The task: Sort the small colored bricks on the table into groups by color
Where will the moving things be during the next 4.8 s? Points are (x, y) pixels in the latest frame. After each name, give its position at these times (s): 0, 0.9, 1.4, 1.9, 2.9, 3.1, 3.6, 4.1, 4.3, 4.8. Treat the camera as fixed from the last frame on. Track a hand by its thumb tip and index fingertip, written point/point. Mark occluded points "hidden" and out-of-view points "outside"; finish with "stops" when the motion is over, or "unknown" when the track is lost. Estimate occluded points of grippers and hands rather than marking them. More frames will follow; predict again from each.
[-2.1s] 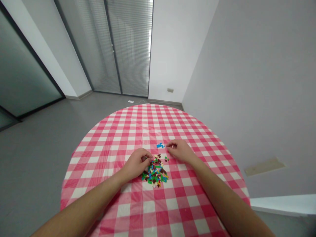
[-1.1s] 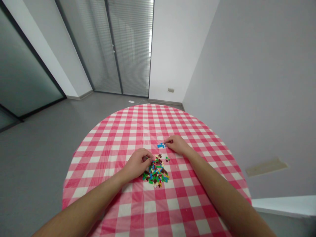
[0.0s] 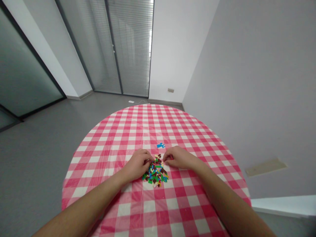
small blue brick: hidden hidden hidden hidden (156, 161) (156, 160) (156, 159) (166, 146) stops
left hand: (150, 161)/(155, 163) (148, 161)/(156, 162) (151, 162)/(155, 163) (152, 163)/(152, 165) (155, 160)/(155, 161) (154, 160)/(155, 161) (154, 159)/(154, 159) (153, 158)/(153, 157) stops
right hand: (168, 161)/(162, 163) (169, 156)/(162, 153) (165, 162)/(158, 161) (165, 159)/(160, 157) (156, 164)/(156, 163) (157, 163)/(155, 162) (157, 161)/(156, 162) (167, 148)/(166, 148) stops

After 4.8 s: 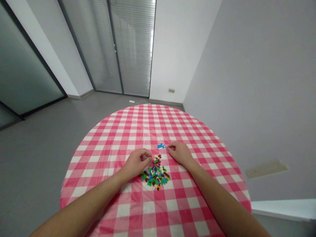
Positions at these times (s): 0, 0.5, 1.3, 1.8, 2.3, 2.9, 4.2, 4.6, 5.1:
small blue brick: hidden hidden hidden hidden hidden hidden (156, 171) (155, 161) (157, 162)
left hand: (151, 158)/(152, 159) (151, 157)/(151, 158) (152, 166)/(153, 168) (151, 171)/(158, 170) (153, 173)/(157, 171) (152, 171)/(155, 174) (156, 172)/(156, 174) (155, 163)/(154, 164) (156, 164)/(156, 166)
right hand: (168, 148)/(167, 149) (170, 148)/(167, 147) (169, 149)/(166, 147) (169, 149)/(166, 147) (165, 155)/(162, 156) (165, 157)/(160, 156) (166, 158)/(161, 158) (162, 161)/(159, 160) (159, 164)/(156, 163)

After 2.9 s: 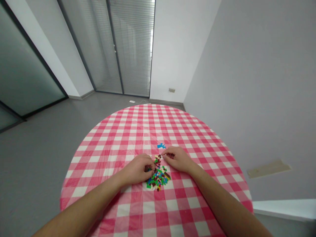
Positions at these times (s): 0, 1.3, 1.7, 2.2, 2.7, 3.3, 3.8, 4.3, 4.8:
small blue brick: hidden (156, 171) (155, 161) (156, 162) (155, 165) stops
left hand: (152, 171)/(155, 174) (156, 172)/(156, 173) (154, 163)/(154, 164) (156, 164)/(156, 166) (153, 159)/(154, 161) (148, 161)/(151, 162) stops
right hand: (165, 157)/(160, 156) (166, 158)/(161, 158) (161, 161)/(159, 160) (158, 164)/(156, 163) (161, 159)/(158, 160) (156, 165)/(153, 164) (157, 166)/(154, 167) stops

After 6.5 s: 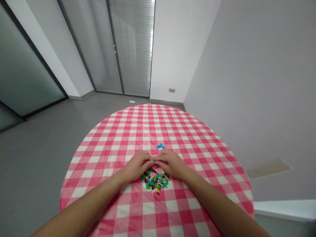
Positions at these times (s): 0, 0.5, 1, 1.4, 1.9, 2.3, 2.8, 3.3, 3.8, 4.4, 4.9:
small blue brick: (154, 161) (165, 147) stops
left hand: (155, 161)/(154, 167) (153, 159)/(153, 163) (152, 160)/(152, 164) (149, 161)/(153, 160) (140, 158)/(148, 157) (151, 185)/(156, 166) (152, 174)/(152, 166) (152, 190)/(150, 170) (152, 171)/(149, 168) (148, 168)/(153, 170) (150, 172)/(153, 173)
right hand: (156, 162)/(152, 162) (166, 148)/(165, 147) (168, 147)/(167, 146) (170, 147)/(168, 146) (168, 148)/(166, 147) (160, 165)/(166, 165) (158, 175)/(166, 171) (162, 189)/(167, 176) (159, 168)/(154, 167) (162, 170)/(154, 171) (162, 167)/(156, 168)

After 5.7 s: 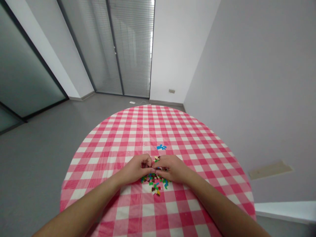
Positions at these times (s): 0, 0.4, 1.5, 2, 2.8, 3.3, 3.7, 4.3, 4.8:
small blue brick: (155, 170) (155, 168) (155, 164) (154, 164) (154, 163) (154, 162) (154, 162) (167, 150) (167, 149)
left hand: (155, 170)/(149, 168) (155, 167)/(149, 167) (149, 160)/(151, 161) (148, 161)/(151, 162) (154, 163)/(157, 166) (155, 163)/(155, 168) (155, 163)/(155, 168) (154, 159)/(155, 160) (153, 159)/(155, 160)
right hand: (155, 172)/(154, 171) (155, 169)/(155, 170) (158, 165)/(153, 164) (158, 166)/(155, 167) (156, 164)/(154, 166) (156, 164)/(154, 165) (156, 164)/(154, 164) (168, 149)/(168, 149) (168, 150)/(167, 148)

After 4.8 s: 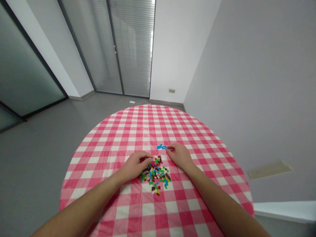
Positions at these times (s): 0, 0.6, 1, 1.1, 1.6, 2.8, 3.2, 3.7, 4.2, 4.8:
small blue brick: hidden hidden hidden hidden (150, 167) (152, 165) (154, 166) (155, 166) (170, 146) (168, 147)
left hand: (153, 159)/(154, 160) (141, 160)/(147, 159) (145, 166)/(147, 168) (146, 167)/(148, 168) (149, 170)/(150, 169) (147, 169)/(148, 171) (153, 166)/(149, 168) (155, 166)/(152, 168) (152, 159)/(151, 161) (152, 159)/(151, 162)
right hand: (168, 149)/(167, 148) (169, 150)/(167, 150) (161, 162)/(158, 162) (159, 165)/(156, 166) (159, 165)/(156, 167) (159, 164)/(156, 166) (157, 167)/(155, 168) (156, 167)/(155, 169) (171, 146)/(170, 148) (169, 147)/(169, 148)

